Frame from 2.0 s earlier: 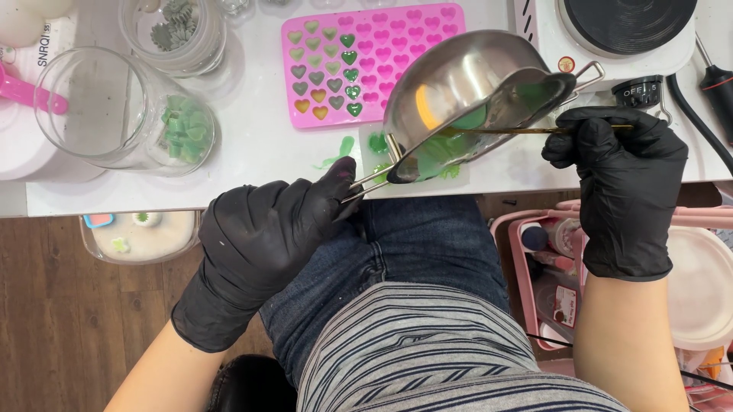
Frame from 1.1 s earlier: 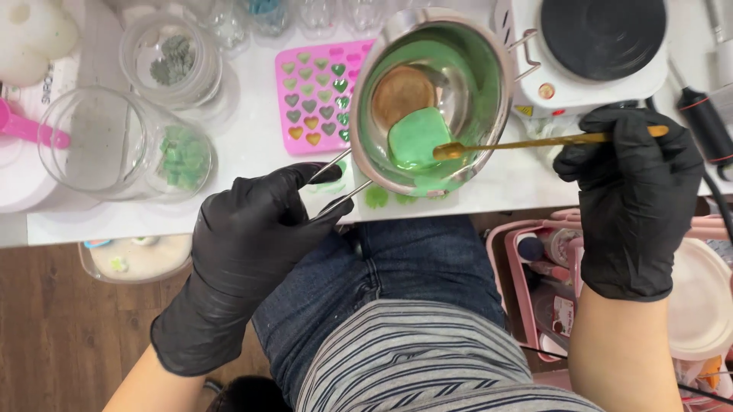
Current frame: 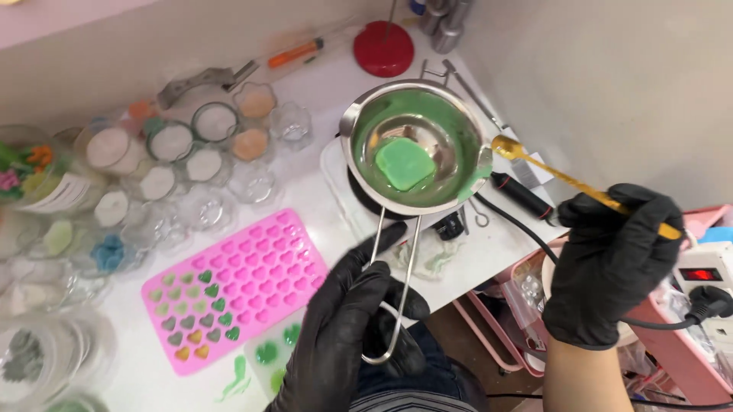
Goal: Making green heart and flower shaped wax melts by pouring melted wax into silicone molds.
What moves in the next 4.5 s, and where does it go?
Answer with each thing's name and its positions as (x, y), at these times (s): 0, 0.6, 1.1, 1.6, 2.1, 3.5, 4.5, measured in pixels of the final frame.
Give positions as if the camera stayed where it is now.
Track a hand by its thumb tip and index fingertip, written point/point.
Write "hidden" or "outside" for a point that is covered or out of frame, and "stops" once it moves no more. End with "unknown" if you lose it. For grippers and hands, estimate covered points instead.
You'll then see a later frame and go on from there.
long gold spoon: (584, 188) (580, 178) (586, 186) (582, 187) (582, 174) (581, 175) (561, 203)
left hand: (383, 278)/(401, 234) (409, 257)/(459, 250) (415, 260)/(462, 250) (420, 260)/(469, 248) (419, 262)/(469, 250) (419, 256)/(468, 245) (423, 256)/(470, 243)
right hand: (659, 215)/(617, 215) (641, 197)/(605, 203) (648, 201)/(627, 205) (643, 196)/(611, 206) (647, 185)/(609, 196) (648, 187)/(613, 192) (638, 219)/(612, 223)

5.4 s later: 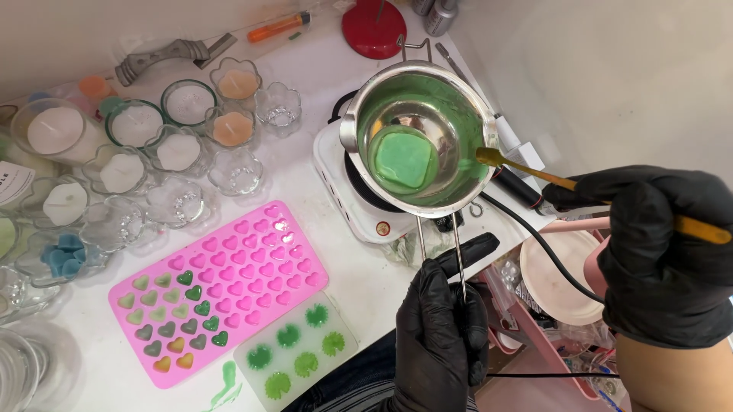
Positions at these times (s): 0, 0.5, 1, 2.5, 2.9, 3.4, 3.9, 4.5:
steel melting pot with wire handle: (419, 140) (418, 140) (421, 149) (427, 147) (423, 148) (427, 149) (432, 147) (437, 149)
long gold spoon: (590, 191) (574, 204) (526, 121) (547, 162) (540, 179) (546, 162) (562, 163) (565, 167)
left hand: (433, 266)/(484, 246) (433, 268)/(484, 247) (436, 281)/(483, 260) (451, 286)/(473, 262) (450, 285)/(472, 261) (453, 286)/(476, 260) (458, 288)/(475, 259) (461, 289)/(478, 260)
right hand: (643, 182)/(613, 191) (621, 190)/(601, 204) (540, 117)/(531, 109) (570, 151)/(552, 152) (548, 159)/(535, 165) (553, 151)/(544, 148) (578, 132)/(551, 149) (582, 133)/(562, 143)

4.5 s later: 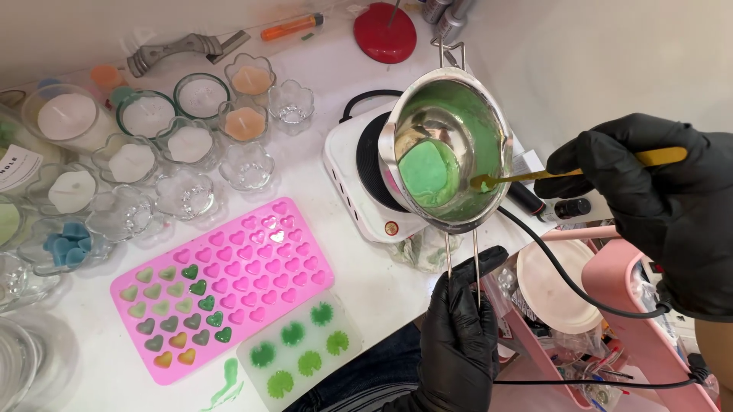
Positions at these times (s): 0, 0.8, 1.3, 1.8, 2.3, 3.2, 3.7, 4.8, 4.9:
steel melting pot with wire handle: (447, 150) (445, 149) (442, 152) (444, 149) (446, 147) (430, 147) stops
long gold spoon: (575, 172) (572, 168) (600, 176) (613, 177) (595, 163) (597, 147) (593, 177) (600, 206) (605, 187)
left hand: (466, 289)/(483, 261) (467, 286)/(484, 261) (463, 287)/(486, 261) (464, 283)/(489, 260) (466, 284)/(489, 259) (442, 277)/(485, 260) (440, 276)/(490, 259) (448, 281)/(480, 261) (447, 281)/(479, 261)
right hand: (594, 139)/(572, 149) (597, 133)/(568, 149) (623, 142)/(595, 156) (641, 151)/(612, 166) (615, 135)/(595, 145) (661, 139)/(616, 164) (664, 173)/(617, 193) (667, 201)/(633, 214) (668, 182)/(628, 203)

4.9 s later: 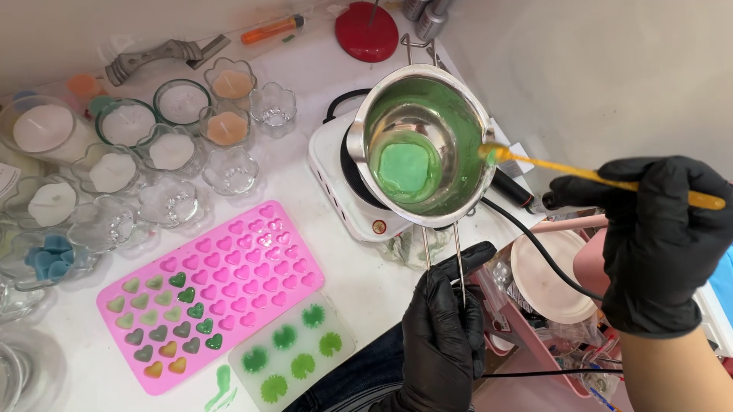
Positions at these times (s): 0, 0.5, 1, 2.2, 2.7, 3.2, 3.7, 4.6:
steel melting pot with wire handle: (424, 145) (418, 142) (414, 145) (454, 141) (453, 140) (447, 137) (440, 137) (400, 143)
long gold spoon: (598, 177) (581, 206) (577, 184) (534, 128) (526, 128) (524, 115) (540, 125) (455, 118)
left hand: (444, 279)/(476, 257) (436, 271)/(483, 254) (431, 274)/(479, 254) (451, 274)/(478, 261) (461, 278)/(479, 258) (447, 268)/(477, 256) (436, 253)/(471, 249) outside
right hand: (660, 169)/(622, 192) (640, 200)/(597, 217) (642, 187)/(600, 214) (572, 89)/(551, 105) (568, 94)/(546, 110) (583, 80)/(556, 98) (576, 95)/(553, 114) (512, 285)/(506, 282)

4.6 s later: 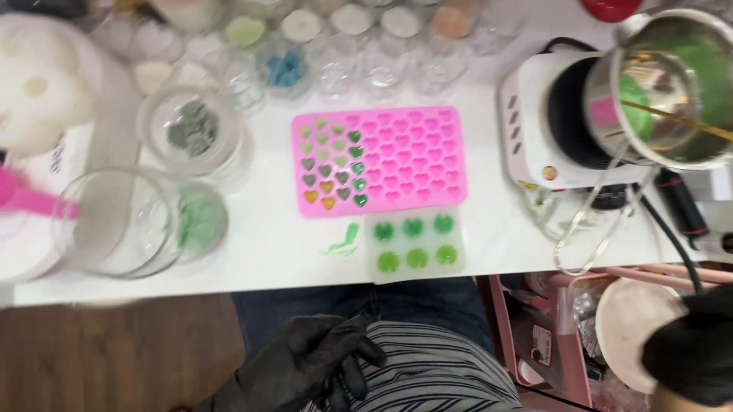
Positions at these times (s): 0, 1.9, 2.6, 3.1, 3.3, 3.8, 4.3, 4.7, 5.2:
translucent white flower mold: (416, 244) (416, 244) (416, 244) (419, 252) (419, 253) (419, 252) (424, 257) stops
slim metal spatula tool: hidden (560, 326) (529, 301) (503, 277) (501, 278) (496, 285) (497, 290) (494, 269) (490, 241)
left hand: (360, 326)/(379, 357) (396, 336)/(396, 310) (390, 357)/(358, 304) (375, 340)/(369, 285) (372, 334)/(367, 286) (373, 336)/(367, 288) (376, 340)/(372, 292) (363, 322)/(367, 284) (367, 305)/(365, 280)
right hand: (628, 321)/(626, 313) (619, 330)/(612, 312) (521, 285)/(502, 254) (499, 269)/(482, 241) (500, 277)/(486, 250) (503, 289)/(494, 260) (508, 296)/(498, 266) (512, 281)/(494, 251) (474, 244)/(464, 220)

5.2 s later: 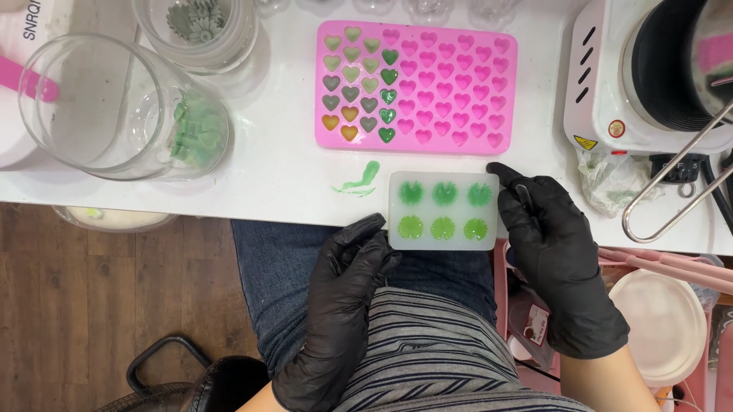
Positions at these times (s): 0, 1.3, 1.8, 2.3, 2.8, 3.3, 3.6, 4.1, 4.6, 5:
translucent white flower mold: (443, 211) (443, 220) (444, 220) (442, 220) (440, 220) (434, 227) (420, 235) (386, 243) (326, 249) (224, 265)
slim metal spatula tool: (525, 199) (532, 191) (498, 217) (460, 247) (463, 247) (457, 255) (442, 262) (409, 273) (357, 280) (349, 190)
left hand: (375, 248)/(376, 223) (383, 233)/(394, 225) (389, 231)/(400, 225) (383, 224)/(402, 213) (377, 217)/(420, 208) (358, 210)/(415, 215) (352, 214)/(395, 203) (330, 233)/(379, 216) (265, 244)/(316, 232) (170, 285)/(223, 252)
right hand: (504, 200)/(498, 173) (501, 195)/(497, 181) (459, 272)/(476, 179) (448, 267)/(427, 169) (452, 272)/(434, 168) (448, 273)/(424, 174) (429, 277)/(409, 179) (400, 291)/(367, 190) (347, 316)/(298, 190) (305, 180)/(298, 146)

